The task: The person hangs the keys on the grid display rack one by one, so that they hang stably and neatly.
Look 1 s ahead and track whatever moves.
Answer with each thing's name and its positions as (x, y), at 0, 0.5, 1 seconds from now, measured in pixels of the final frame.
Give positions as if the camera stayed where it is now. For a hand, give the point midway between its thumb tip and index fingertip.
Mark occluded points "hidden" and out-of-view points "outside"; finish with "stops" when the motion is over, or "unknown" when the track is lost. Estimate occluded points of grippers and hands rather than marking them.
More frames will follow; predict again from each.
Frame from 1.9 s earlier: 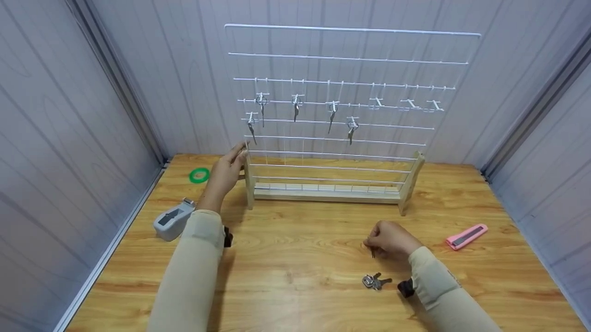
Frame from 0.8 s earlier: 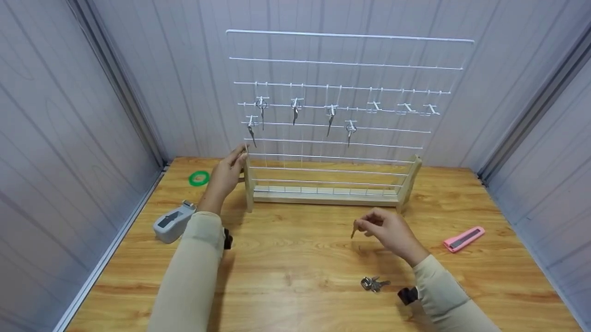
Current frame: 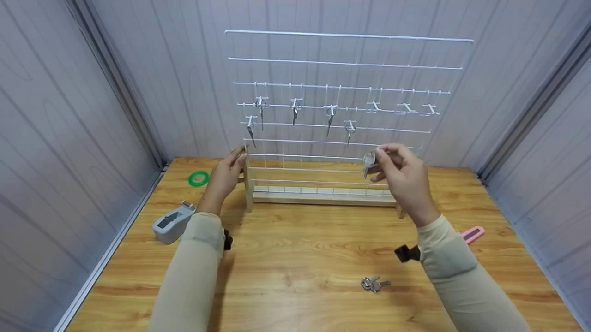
silver key: (368, 162) (377, 126) (370, 121)
right hand: (371, 151) (381, 112) (375, 106)

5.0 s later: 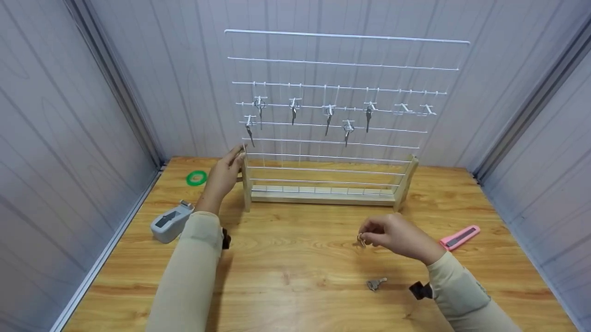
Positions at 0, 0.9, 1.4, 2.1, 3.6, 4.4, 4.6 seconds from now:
silver key: (361, 241) (382, 180) (403, 140) (400, 120) stops
right hand: (358, 236) (384, 166) (406, 124) (404, 104) (369, 215) (369, 277) (368, 278)

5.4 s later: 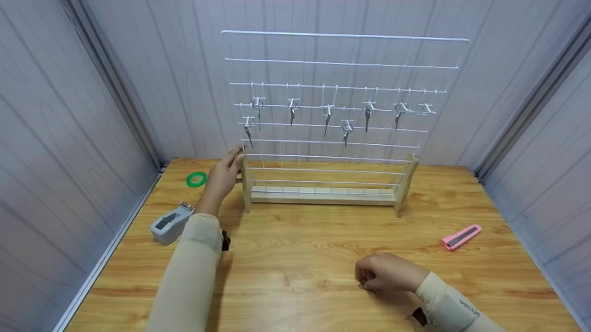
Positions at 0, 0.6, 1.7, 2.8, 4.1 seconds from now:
silver key: (361, 284) (360, 282) (361, 248) (428, 137) (424, 123)
right hand: (357, 282) (356, 281) (363, 239) (432, 125) (427, 117)

